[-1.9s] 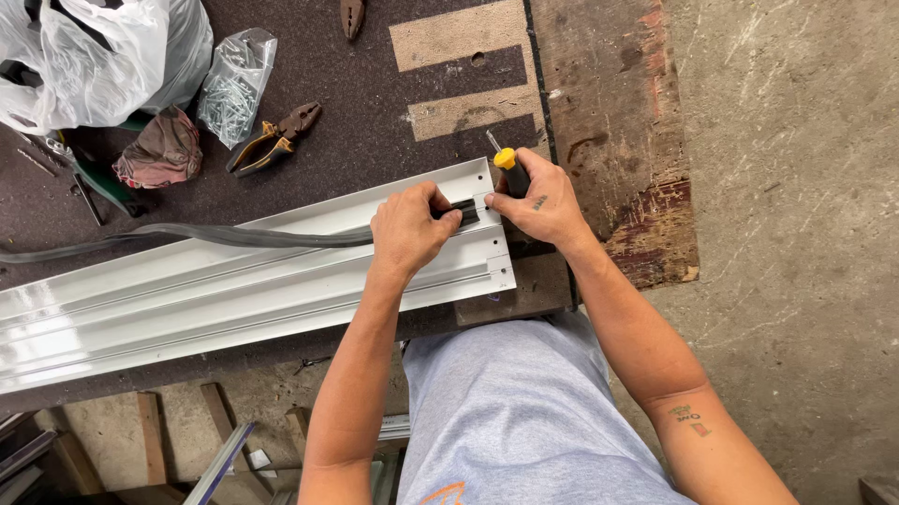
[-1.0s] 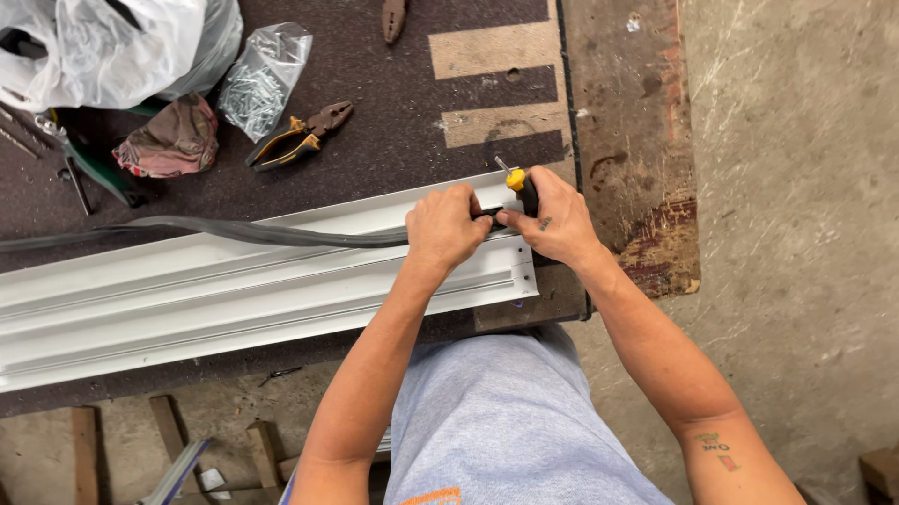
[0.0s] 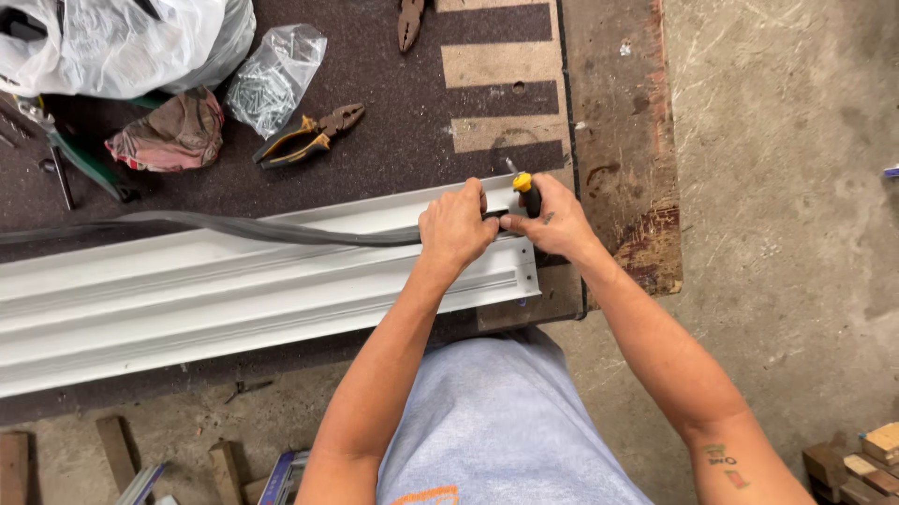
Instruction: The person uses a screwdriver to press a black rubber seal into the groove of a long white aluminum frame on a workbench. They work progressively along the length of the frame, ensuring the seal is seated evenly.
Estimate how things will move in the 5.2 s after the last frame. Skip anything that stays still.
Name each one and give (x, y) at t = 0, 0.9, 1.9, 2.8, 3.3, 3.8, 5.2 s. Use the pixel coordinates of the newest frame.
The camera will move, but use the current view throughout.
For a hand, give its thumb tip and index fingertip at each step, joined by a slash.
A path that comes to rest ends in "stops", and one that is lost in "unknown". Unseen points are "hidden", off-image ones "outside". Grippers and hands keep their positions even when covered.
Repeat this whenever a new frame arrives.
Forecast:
yellow and black screwdriver: (525, 187) (535, 218) (531, 213) (613, 232) (533, 192) (531, 187) (588, 194)
black rubber seal strip: (267, 230) (268, 225) (251, 226) (261, 227) (272, 214) (270, 210) (340, 197)
left hand: (491, 223)/(477, 208) (478, 221)/(460, 212) (443, 225)/(441, 208) (442, 238)/(450, 224) (464, 224)/(472, 224) (489, 206)/(484, 202) (503, 220)/(504, 217)
right hand: (504, 218)/(522, 187) (518, 219)/(534, 198) (516, 216)/(527, 197) (595, 227)/(614, 207) (509, 214)/(515, 207) (509, 213)/(514, 204) (557, 202)/(560, 193)

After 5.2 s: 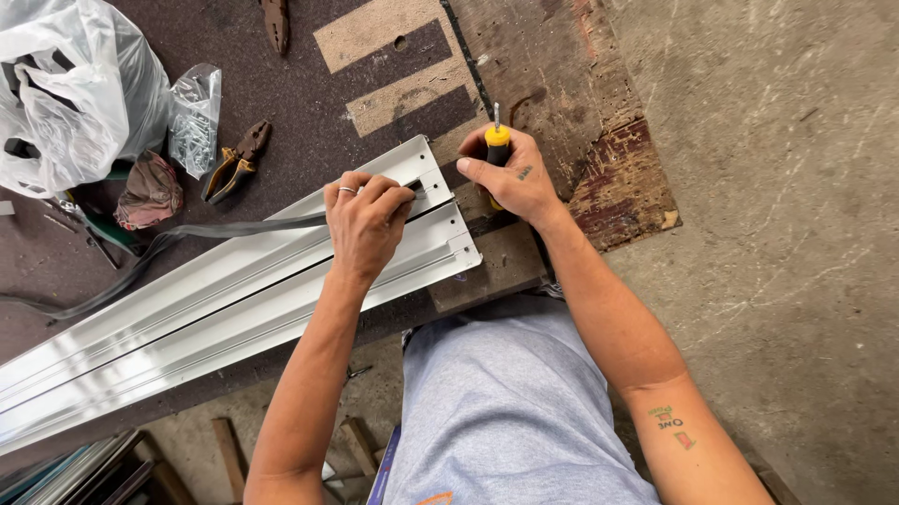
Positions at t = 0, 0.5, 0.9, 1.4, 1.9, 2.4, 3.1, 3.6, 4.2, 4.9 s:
yellow and black screwdriver: (497, 146) (497, 146) (499, 149) (500, 146) (496, 146) (446, 164) (449, 171) (503, 149) (498, 147) (495, 148)
black rubber seal strip: (204, 231) (221, 199) (223, 191) (227, 189) (218, 192) (196, 208) (196, 210) (224, 190) stops
right hand: (461, 167)/(465, 155) (463, 160)/(467, 148) (463, 158)/(471, 147) (464, 156)/(473, 145) (462, 156)/(471, 148) (438, 187)/(430, 154) (448, 190)/(432, 152) (471, 168)/(478, 130) (466, 166)/(471, 125) (463, 167)/(468, 126)

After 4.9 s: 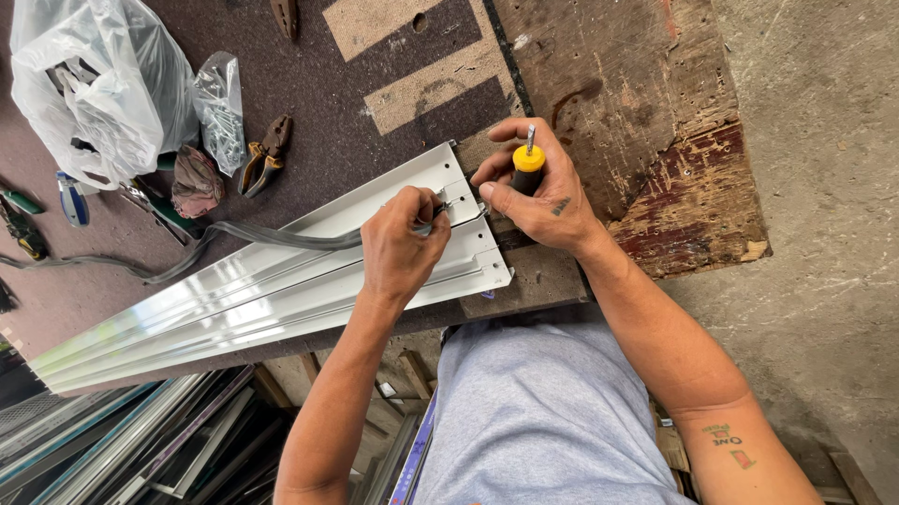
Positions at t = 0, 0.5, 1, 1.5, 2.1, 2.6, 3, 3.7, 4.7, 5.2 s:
yellow and black screwdriver: (528, 164) (525, 164) (506, 163) (493, 179) (486, 201) (486, 202) (485, 198) stops
black rubber seal strip: (236, 230) (238, 230) (236, 233) (236, 234) (229, 247) (228, 249) (231, 250) (235, 254) (238, 257) (251, 247)
left hand: (442, 214)/(430, 215) (445, 213)/(433, 216) (447, 215)/(428, 228) (443, 210)/(421, 219) (440, 209)/(423, 218) (441, 210)/(422, 216) (442, 211)/(424, 218) (428, 205)/(428, 210) (417, 206)/(429, 201) (422, 192)/(433, 194)
right hand: (488, 187)/(495, 137) (483, 190)/(493, 138) (473, 189)/(483, 156) (478, 201)/(488, 167) (478, 212)/(477, 191) (480, 210)/(476, 188) (477, 205)/(476, 187) (475, 205)/(485, 189) (467, 205)/(479, 187) (473, 214)/(480, 195)

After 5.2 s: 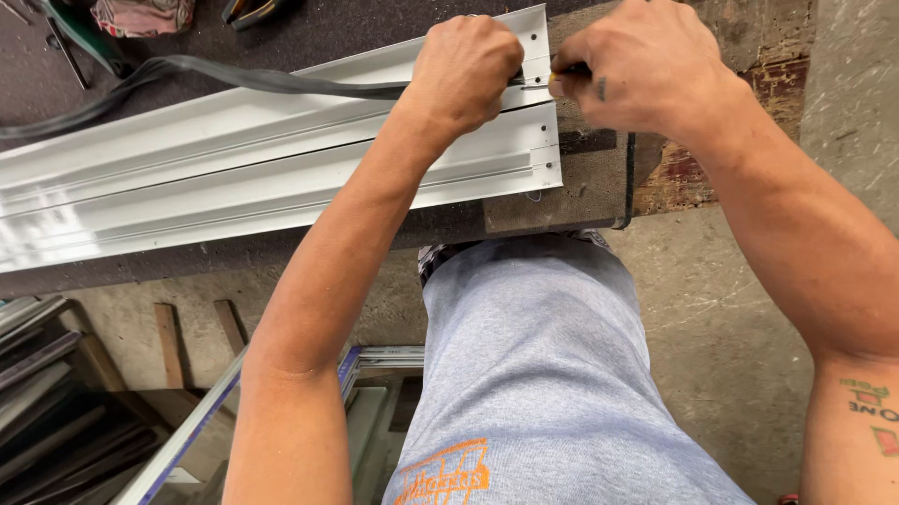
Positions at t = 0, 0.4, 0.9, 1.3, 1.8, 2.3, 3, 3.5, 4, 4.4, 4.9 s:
yellow and black screwdriver: (569, 74) (561, 76) (556, 79) (553, 72) (555, 75) (560, 77) (551, 71) (581, 49) (648, 58) (611, 51) (526, 76)
black rubber seal strip: (242, 77) (249, 80) (251, 78) (257, 78) (270, 80) (268, 83) (272, 80) (269, 84) (258, 80) stops
left hand: (475, 75)/(488, 79) (483, 72)/(504, 72) (490, 70)/(506, 71) (495, 68)/(507, 74) (501, 67)/(512, 70) (499, 63)/(512, 69) (512, 66)/(514, 69) (498, 60)/(506, 69) (501, 86)/(508, 86) (493, 114)/(504, 84) (492, 112)/(492, 99)
right hand: (562, 86)/(568, 71) (548, 88)/(562, 71) (557, 95)/(569, 80) (546, 87)/(563, 67) (551, 88)/(570, 77) (548, 85)/(567, 75) (566, 92)/(564, 78) (582, 73)/(600, 52) (646, 43)/(663, 15) (589, 70)/(620, 19) (516, 85)/(529, 50)

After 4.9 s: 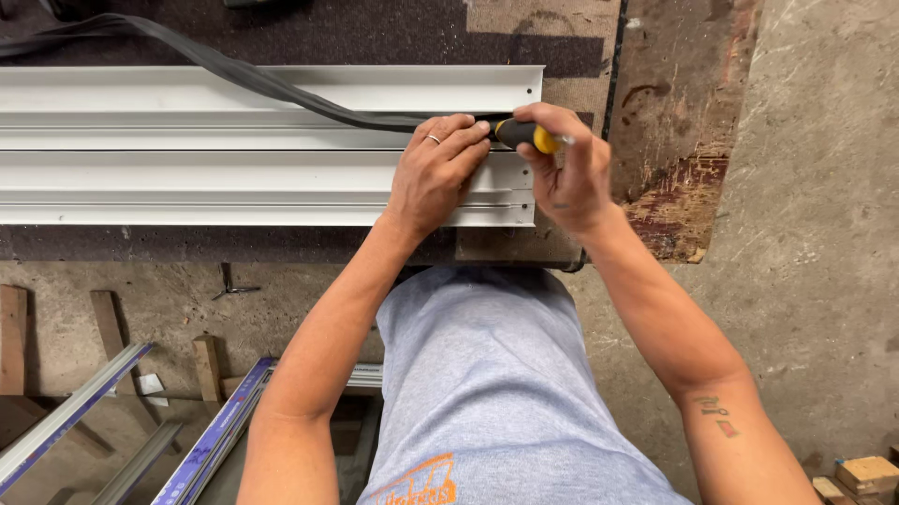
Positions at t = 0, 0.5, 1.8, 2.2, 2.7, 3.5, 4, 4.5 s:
yellow and black screwdriver: (534, 136) (622, 126) (530, 116) (537, 118) (619, 127) (501, 110) (550, 91) (488, 124)
black rubber seal strip: (253, 77) (231, 72) stops
left hand: (482, 155)/(485, 143) (402, 136)/(401, 126) (467, 131)/(449, 121) (475, 129)/(455, 123) (472, 123)/(453, 117) (469, 132)/(453, 125) (468, 122)/(452, 118) (468, 126)/(452, 115)
right hand: (523, 141)/(543, 115) (603, 141)/(632, 106) (520, 123)/(543, 95) (536, 116)/(553, 95) (589, 156)/(634, 125) (505, 108)/(526, 85) (534, 105)/(551, 83) (487, 127)/(510, 97)

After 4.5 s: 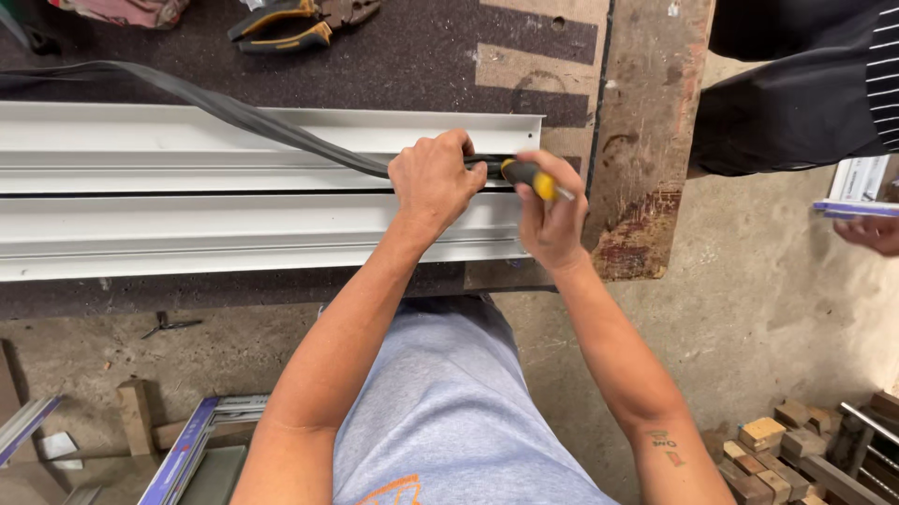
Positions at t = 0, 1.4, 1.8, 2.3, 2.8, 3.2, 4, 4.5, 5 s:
yellow and black screwdriver: (535, 180) (612, 173) (591, 176) (573, 151) (532, 158) (543, 147) (530, 167) (546, 173) (518, 160)
black rubber seal strip: (250, 118) (241, 109) (242, 110) (239, 112) (244, 114) (301, 95) (314, 82) (298, 79) (287, 72)
left hand: (483, 168)/(466, 157) (449, 173)/(454, 164) (452, 171)/(453, 160) (448, 169)/(451, 159) (431, 171)/(451, 142) (513, 150)/(505, 142) (442, 178)/(428, 184) (435, 179)/(438, 178) (430, 179)/(434, 176)
right hand: (532, 181)/(557, 159) (579, 199)/(604, 173) (587, 189)/(615, 164) (555, 159)/(576, 139) (521, 157)/(542, 139) (528, 150)/(552, 125) (528, 177)/(553, 155) (491, 175)/(511, 152) (514, 158)/(535, 137)

